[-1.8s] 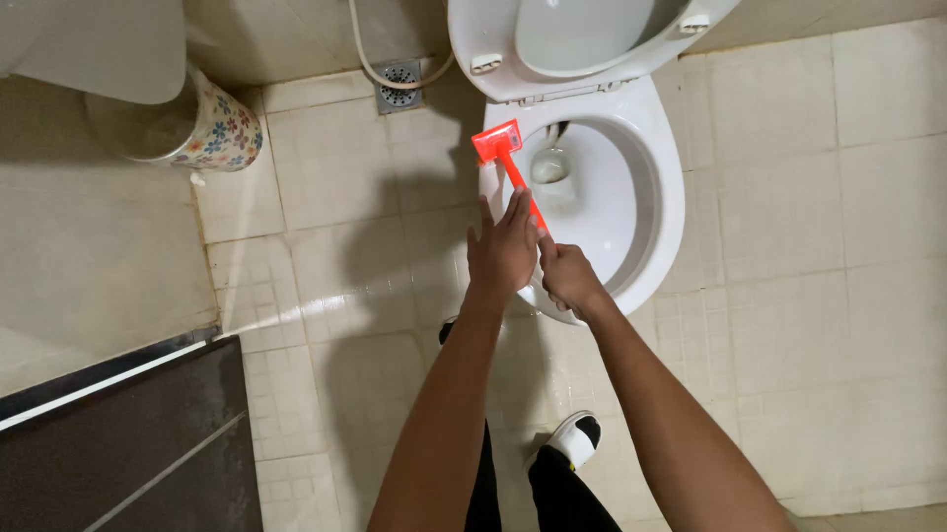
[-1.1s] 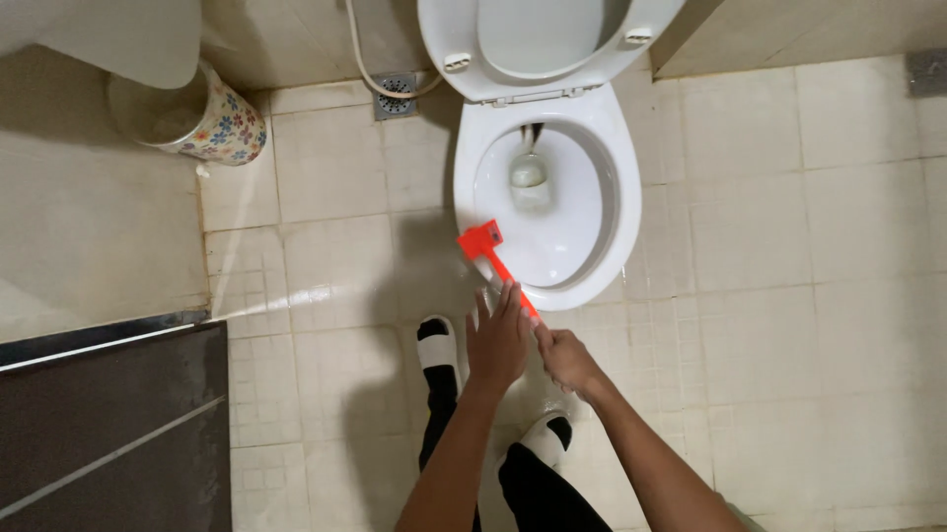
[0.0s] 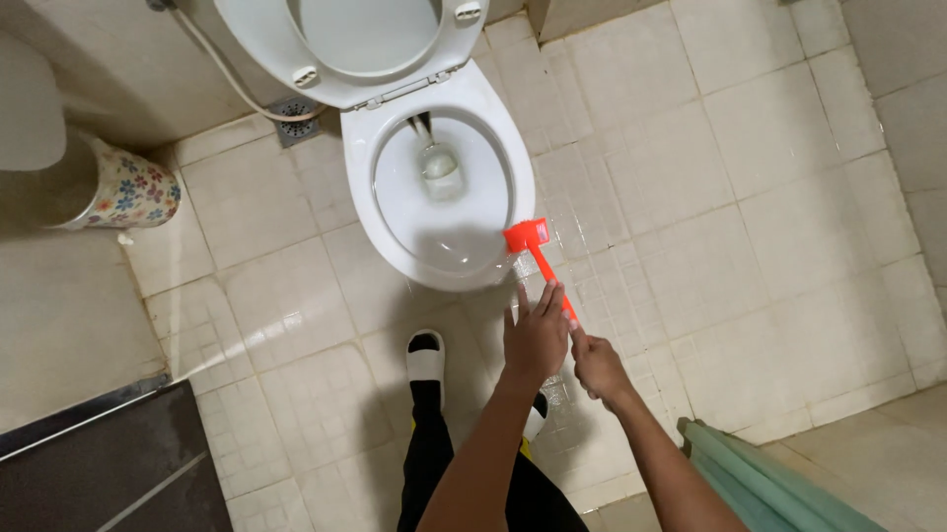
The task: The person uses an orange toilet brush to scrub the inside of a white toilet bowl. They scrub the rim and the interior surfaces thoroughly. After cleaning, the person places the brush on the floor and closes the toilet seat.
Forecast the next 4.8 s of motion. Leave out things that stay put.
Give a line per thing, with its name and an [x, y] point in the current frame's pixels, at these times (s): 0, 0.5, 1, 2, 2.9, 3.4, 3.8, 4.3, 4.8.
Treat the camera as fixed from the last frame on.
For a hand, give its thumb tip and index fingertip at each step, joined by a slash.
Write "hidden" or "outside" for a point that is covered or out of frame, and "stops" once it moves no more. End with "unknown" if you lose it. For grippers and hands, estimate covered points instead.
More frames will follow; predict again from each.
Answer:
orange toilet brush: [543, 266] [543, 186] [502, 110] [500, 113] [521, 113] [502, 77] [502, 81] [507, 107] [514, 129]
left hand: [567, 319]/[557, 285] [562, 237]/[555, 205] [527, 158]/[515, 129] [527, 156]/[513, 130] [561, 149]/[540, 127] [538, 117]/[524, 90] [538, 121]/[524, 92] [537, 138]/[524, 107] [543, 154]/[533, 122]
right hand: [574, 322]/[580, 363] [569, 242]/[575, 281] [529, 154]/[543, 196] [535, 159]/[546, 206] [571, 148]/[597, 184] [546, 118]/[571, 155] [546, 122]/[560, 157] [550, 164]/[549, 141] [552, 167]/[559, 149]

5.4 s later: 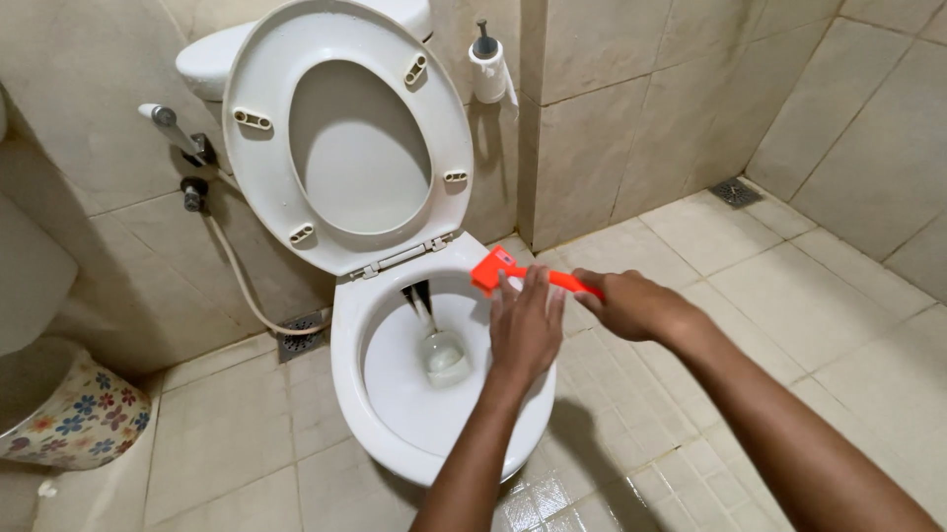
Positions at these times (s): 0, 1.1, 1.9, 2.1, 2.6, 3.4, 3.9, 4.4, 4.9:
orange toilet brush: [522, 273] [530, 284] [512, 270] [527, 278] [524, 272] [545, 293] [537, 292] [568, 316] [550, 306]
left hand: [561, 295]/[544, 267] [564, 312]/[550, 278] [545, 297]/[533, 264] [566, 301]/[553, 266] [552, 302]/[542, 266] [572, 324]/[563, 286] [567, 324]/[556, 288] [601, 348]/[589, 305] [578, 339]/[566, 299]
right hand: [578, 295]/[575, 276] [623, 317]/[578, 289] [606, 293]/[558, 271] [634, 299]/[576, 278] [614, 302]/[563, 275] [641, 328]/[585, 298] [634, 341]/[582, 306] [675, 354]/[628, 329] [644, 348]/[589, 306]

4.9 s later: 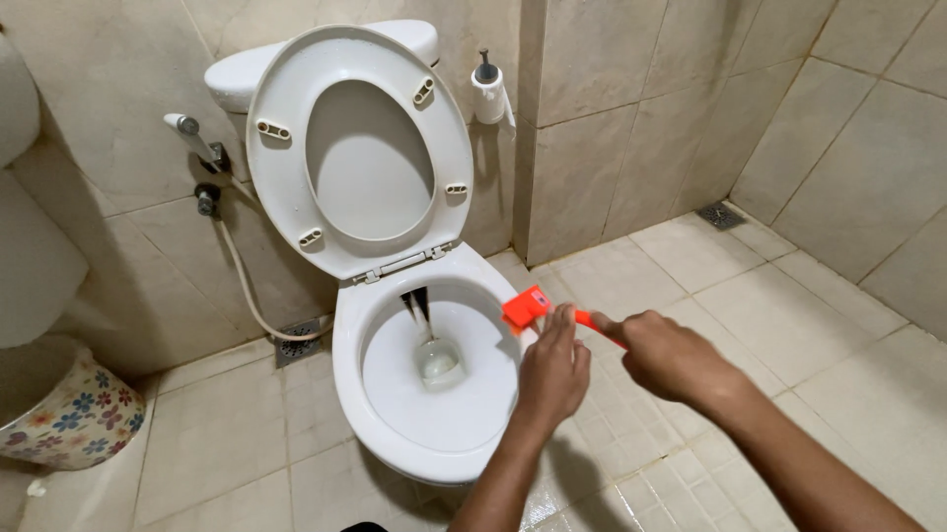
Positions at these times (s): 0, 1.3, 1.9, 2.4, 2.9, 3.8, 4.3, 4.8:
orange toilet brush: [553, 310] [561, 313] [559, 318] [572, 330] [558, 326] [573, 347] [564, 336] [578, 343]
left hand: [579, 342]/[568, 305] [588, 347]/[571, 308] [582, 350]/[568, 313] [593, 365]/[584, 324] [582, 357]/[569, 322] [610, 384]/[587, 342] [595, 372]/[576, 336] [621, 373]/[598, 339]
right hand: [641, 351]/[590, 311] [640, 342]/[586, 307] [640, 350]/[586, 314] [659, 374]/[608, 331] [639, 380]/[590, 338] [670, 396]/[607, 345] [654, 397]/[603, 351] [680, 398]/[627, 354]

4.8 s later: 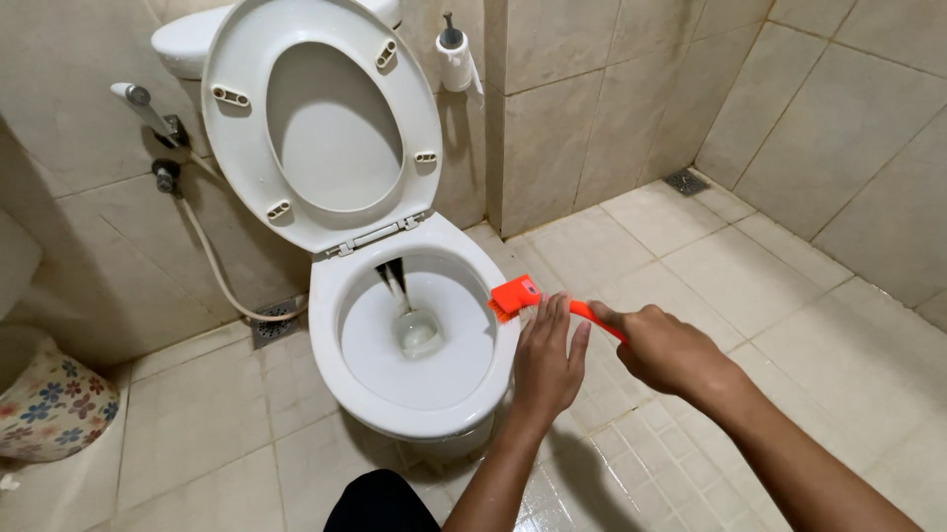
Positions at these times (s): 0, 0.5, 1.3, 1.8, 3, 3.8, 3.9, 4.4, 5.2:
orange toilet brush: [545, 300] [541, 315] [506, 247] [500, 244] [515, 362] [472, 395] [475, 395] [378, 389] [372, 387]
left hand: [586, 325]/[564, 296] [578, 346]/[556, 310] [528, 262]/[519, 245] [529, 257]/[519, 243] [582, 363]/[548, 343] [525, 389]/[493, 370] [534, 390]/[499, 369] [411, 390]/[385, 373] [399, 399]/[371, 375]
right hand: [641, 345]/[591, 307] [641, 364]/[576, 323] [585, 289]/[540, 257] [582, 283]/[541, 252] [634, 359]/[571, 331] [591, 379]/[517, 365] [597, 369]/[522, 358] [476, 382]/[415, 372] [469, 396]/[408, 378]

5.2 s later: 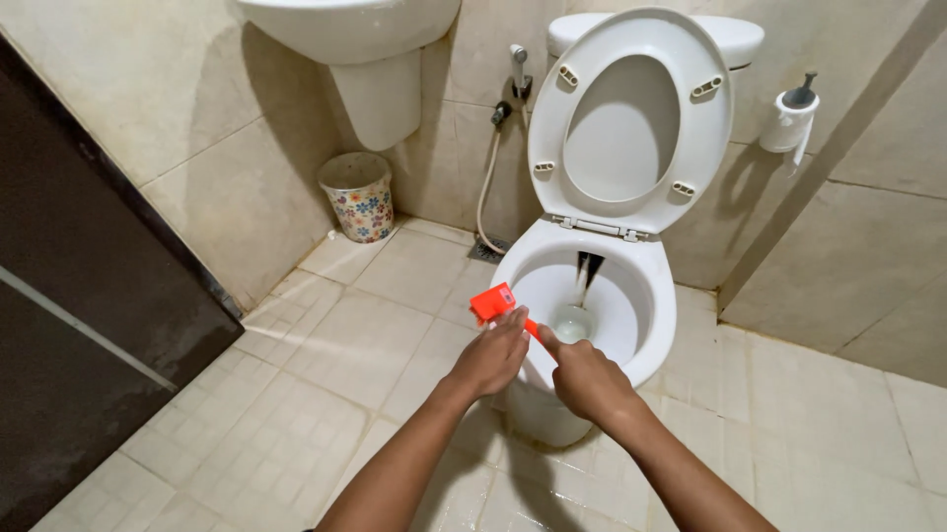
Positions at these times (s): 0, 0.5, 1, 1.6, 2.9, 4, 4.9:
orange toilet brush: [515, 313] [522, 314] [542, 341] [525, 307] [528, 311] [532, 320] [524, 310]
left hand: [525, 337]/[520, 310] [534, 343]/[529, 313] [565, 376]/[562, 338] [537, 334]/[529, 302] [541, 346]/[537, 308] [558, 357]/[544, 321] [550, 341]/[531, 309]
right hand: [571, 372]/[541, 325] [579, 373]/[551, 329] [617, 396]/[579, 346] [578, 361]/[551, 317] [587, 372]/[561, 323] [603, 381]/[569, 329] [576, 370]/[552, 321]

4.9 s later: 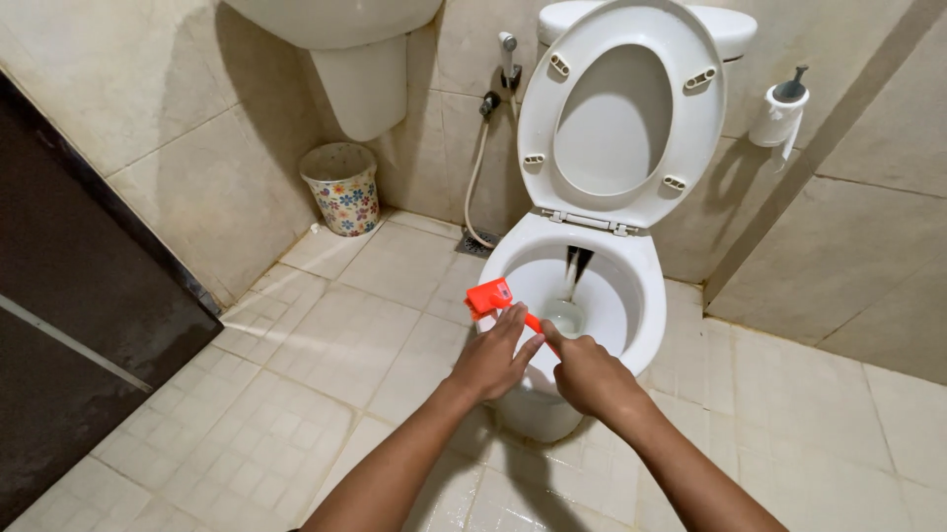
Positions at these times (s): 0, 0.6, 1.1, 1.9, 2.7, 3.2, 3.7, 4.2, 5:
orange toilet brush: [513, 309] [510, 308] [514, 311] [508, 305] [521, 330] [508, 306] stops
left hand: [541, 340]/[520, 307] [538, 334]/[519, 305] [539, 341]/[522, 309] [532, 334]/[511, 302] [552, 365]/[530, 326] [531, 331]/[511, 301] [533, 331]/[509, 302] [538, 333]/[512, 299] [527, 326]/[512, 299]
right hand: [567, 370]/[542, 320] [566, 371]/[545, 322] [575, 372]/[548, 322] [563, 365]/[534, 317] [591, 393]/[555, 340] [562, 360]/[535, 311] [555, 367]/[532, 318] [564, 362]/[537, 314] [557, 366]/[535, 313]

